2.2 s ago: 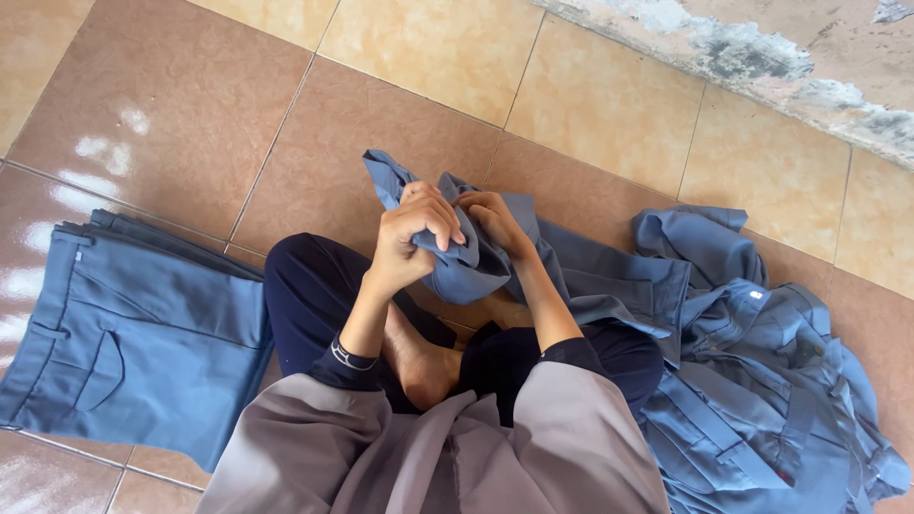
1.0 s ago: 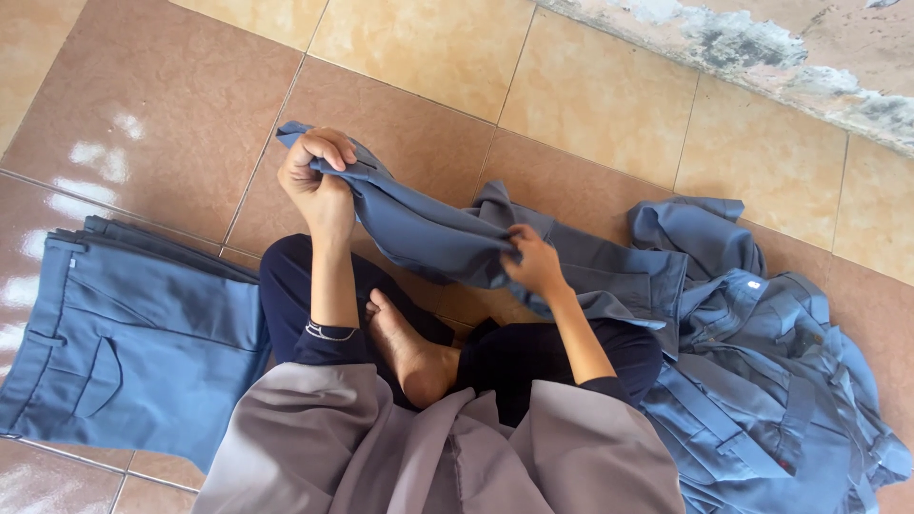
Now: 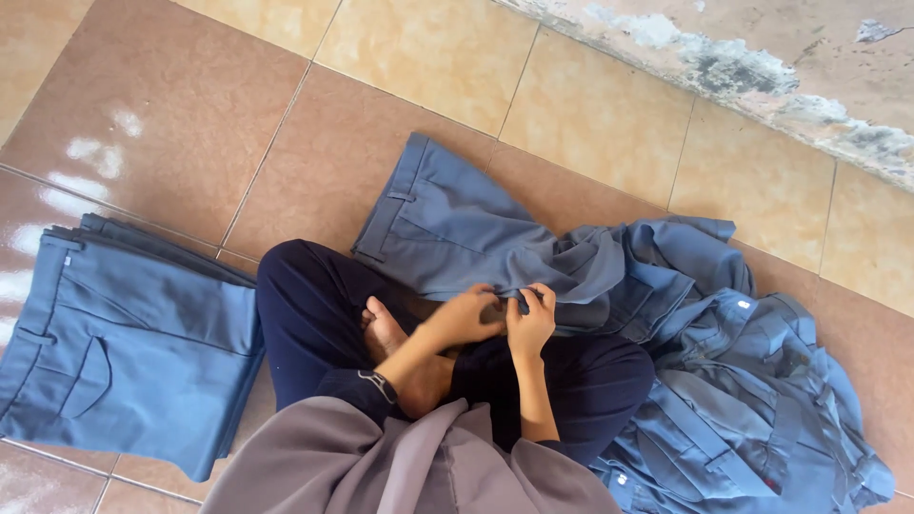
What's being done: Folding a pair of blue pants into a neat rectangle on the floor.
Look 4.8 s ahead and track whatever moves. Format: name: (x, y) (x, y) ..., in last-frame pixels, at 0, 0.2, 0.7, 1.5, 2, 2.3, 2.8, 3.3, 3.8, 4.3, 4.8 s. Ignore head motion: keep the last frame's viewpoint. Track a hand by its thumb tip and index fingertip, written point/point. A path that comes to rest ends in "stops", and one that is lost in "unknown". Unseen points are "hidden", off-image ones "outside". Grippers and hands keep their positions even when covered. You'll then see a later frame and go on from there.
blue pants: (514, 254) (517, 252) (525, 245) (523, 240) (435, 175) (439, 186) (437, 179) (425, 188) stops
left hand: (501, 328)/(496, 311) (489, 310)/(483, 291) (474, 292)/(465, 272) (451, 251)/(449, 246) (433, 156)/(420, 199) (403, 132)/(402, 126) (385, 116)/(383, 107) (319, 85)/(318, 71) (296, 87)/(294, 77) (308, 90)/(304, 85) (263, 98)/(263, 87)
right hand: (518, 293)/(522, 292) (521, 288)/(524, 289) (543, 275)/(546, 271) (530, 268)/(536, 269) (519, 278)/(528, 272) (514, 285)/(522, 277) (518, 268)/(523, 261) (576, 268)/(575, 259) (547, 278)/(562, 271) (523, 275)/(529, 271) (579, 275)/(585, 269)

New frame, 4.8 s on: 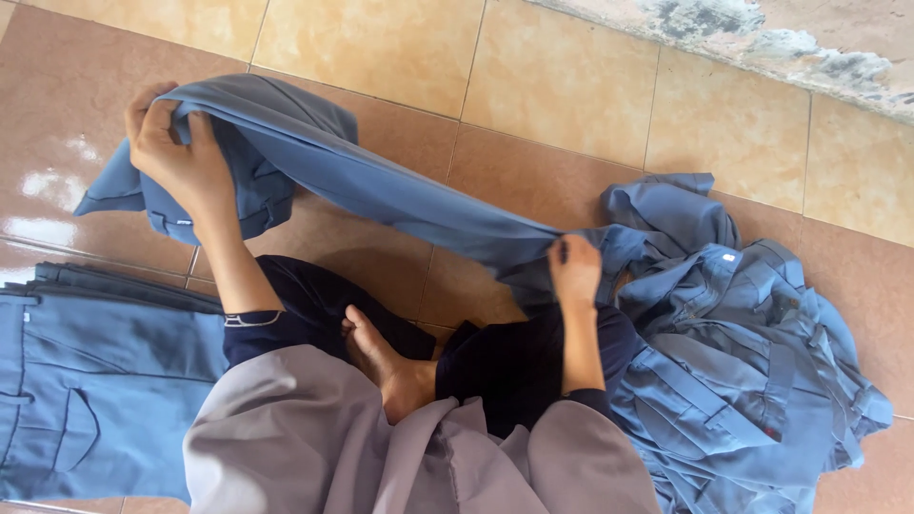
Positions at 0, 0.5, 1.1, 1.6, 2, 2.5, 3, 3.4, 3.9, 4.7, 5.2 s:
blue pants: (378, 186) (421, 203) (463, 111) (434, 186) (429, 187) (393, 167) (338, 163) (339, 164) (337, 159) (333, 164) (332, 165)
left hand: (196, 110)/(193, 98) (245, 134)/(204, 129) (302, 17)/(243, 8) (271, 234)/(242, 212) (416, 277)/(395, 220) (342, 212)/(326, 182) (312, 226)/(292, 177) (377, 241)/(372, 233) (356, 227)/(350, 222) (366, 225)/(352, 221) (338, 218)/(324, 216)
right hand: (557, 249)/(562, 242) (668, 248)/(667, 235) (804, 168)/(806, 158) (567, 265)/(560, 262) (555, 266)/(552, 264) (531, 274)/(533, 247) (540, 263)/(542, 242) (534, 260)/(529, 244) (535, 259)/(546, 240) (549, 252)/(562, 245) (547, 247)/(559, 246)

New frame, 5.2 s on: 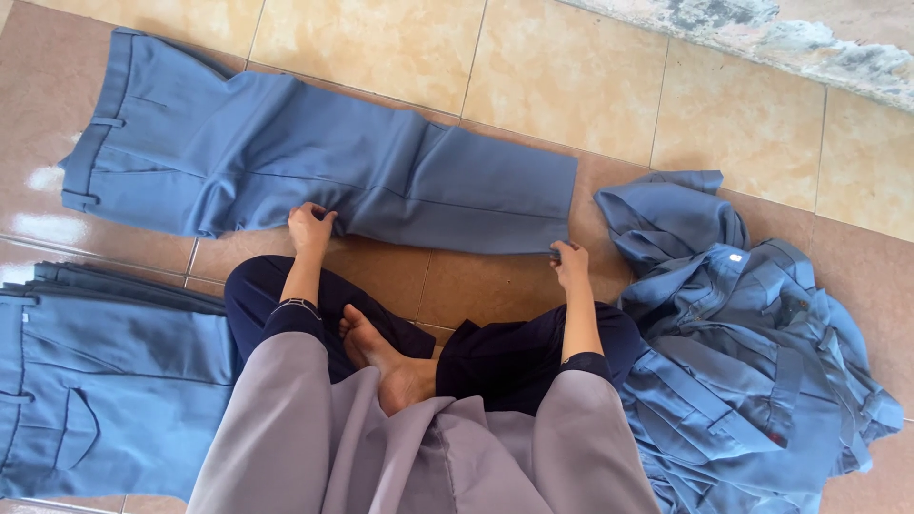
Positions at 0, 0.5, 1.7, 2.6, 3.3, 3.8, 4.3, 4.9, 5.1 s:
blue pants: (328, 160) (357, 174) (374, 179) (364, 174) (359, 170) (346, 170) (333, 169) (403, 188) (502, 205)
left hand: (336, 215)/(321, 213) (337, 199)/(317, 196) (360, 218)/(338, 189) (388, 236)/(372, 198) (475, 230)/(461, 225) (394, 212)/(385, 204) (360, 219)/(344, 201) (378, 226)/(373, 203) (351, 216)/(332, 202)
right hand: (550, 243)/(562, 242) (631, 248)/(629, 262) (672, 251)/(656, 244) (499, 245)/(513, 225) (469, 267)/(476, 237) (526, 245)/(540, 236) (495, 246)/(514, 235) (591, 236)/(592, 235) (671, 246)/(675, 241)

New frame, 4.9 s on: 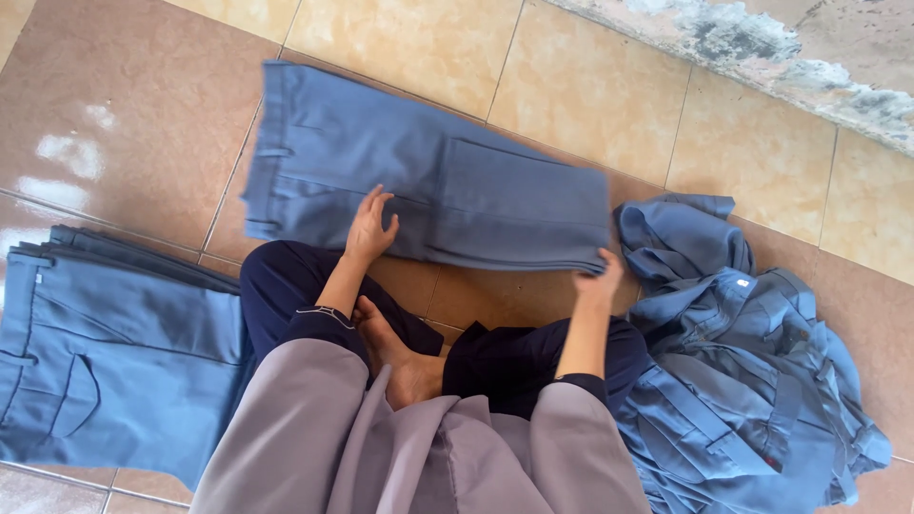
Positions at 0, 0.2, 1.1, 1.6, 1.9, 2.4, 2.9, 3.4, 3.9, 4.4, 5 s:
blue pants: (421, 183) (519, 209) (495, 198) (497, 195) (495, 194) (494, 195) (494, 191) (482, 189) (472, 186) (456, 182) (449, 188)
left hand: (393, 218)/(391, 195) (367, 206)/(350, 190) (384, 203)/(374, 194) (398, 149)/(383, 137) (367, 200)/(355, 203) (383, 206)/(365, 209) (372, 202)/(348, 192) (478, 226)/(472, 235) (470, 222)/(467, 221) (363, 183)/(361, 181) (428, 272)/(435, 229)
right hand: (602, 248)/(603, 247) (682, 265)/(686, 260) (559, 254)/(567, 234) (559, 254)/(567, 235) (559, 253)/(567, 234) (539, 264)/(568, 233) (551, 255)/(564, 237) (497, 248)/(500, 236) (499, 249)/(506, 238) (511, 246)/(530, 232) (492, 268)/(491, 261)

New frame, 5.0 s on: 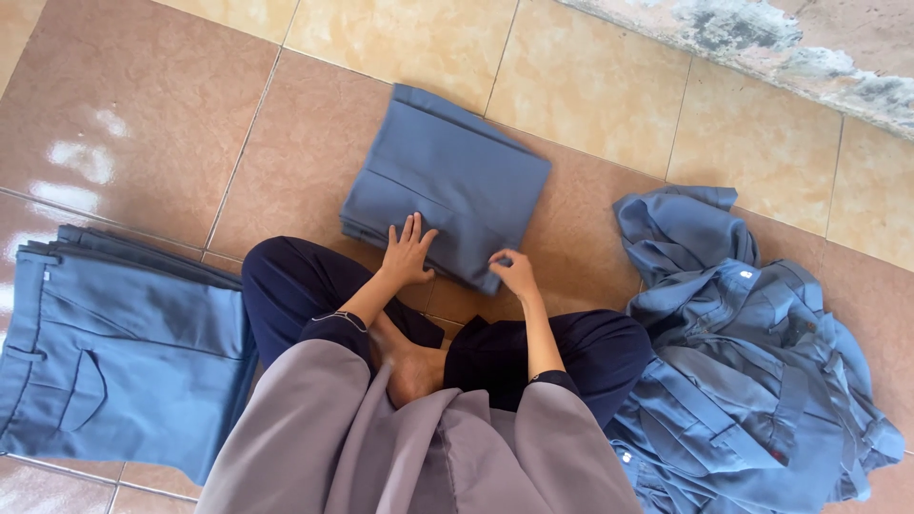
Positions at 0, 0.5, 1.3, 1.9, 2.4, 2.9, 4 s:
blue pants: (446, 188) (452, 189) (461, 191) (462, 198) (469, 168) (468, 170) (468, 176)
left hand: (427, 273)/(433, 230) (416, 236)/(419, 211) (423, 260)/(432, 230) (434, 293)/(457, 261) (406, 240)/(416, 215) (401, 229)/(380, 211) (402, 218)/(391, 213)
right hand: (491, 268)/(490, 261) (516, 271)/(524, 229) (484, 271)/(495, 259) (486, 291)/(483, 245) (495, 268)/(498, 246) (512, 255)/(532, 244) (495, 253)/(501, 252)

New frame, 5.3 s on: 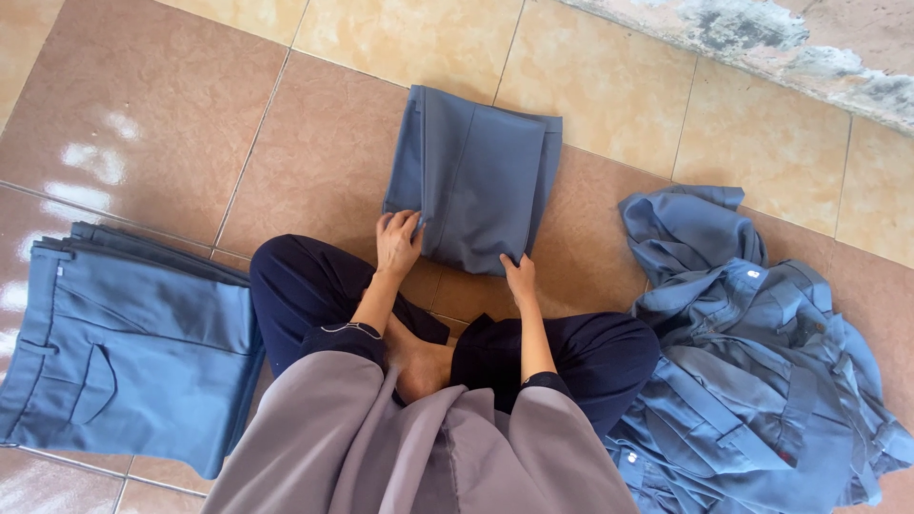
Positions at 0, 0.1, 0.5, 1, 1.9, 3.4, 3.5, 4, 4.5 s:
left hand: (424, 225)/(420, 213) (427, 231)/(430, 218) (428, 234)/(437, 224) (409, 226)/(399, 233) (436, 205)/(409, 219) (405, 226)/(393, 224) (406, 226)/(396, 230) (428, 240)/(410, 200) (447, 289)/(445, 229)
right hand: (502, 255)/(508, 249) (502, 255)/(508, 249) (502, 256)/(509, 250) (507, 251)/(516, 242) (505, 259)/(514, 248) (513, 254)/(519, 256) (514, 254)/(521, 256) (515, 259)/(539, 254) (522, 259)/(535, 237)

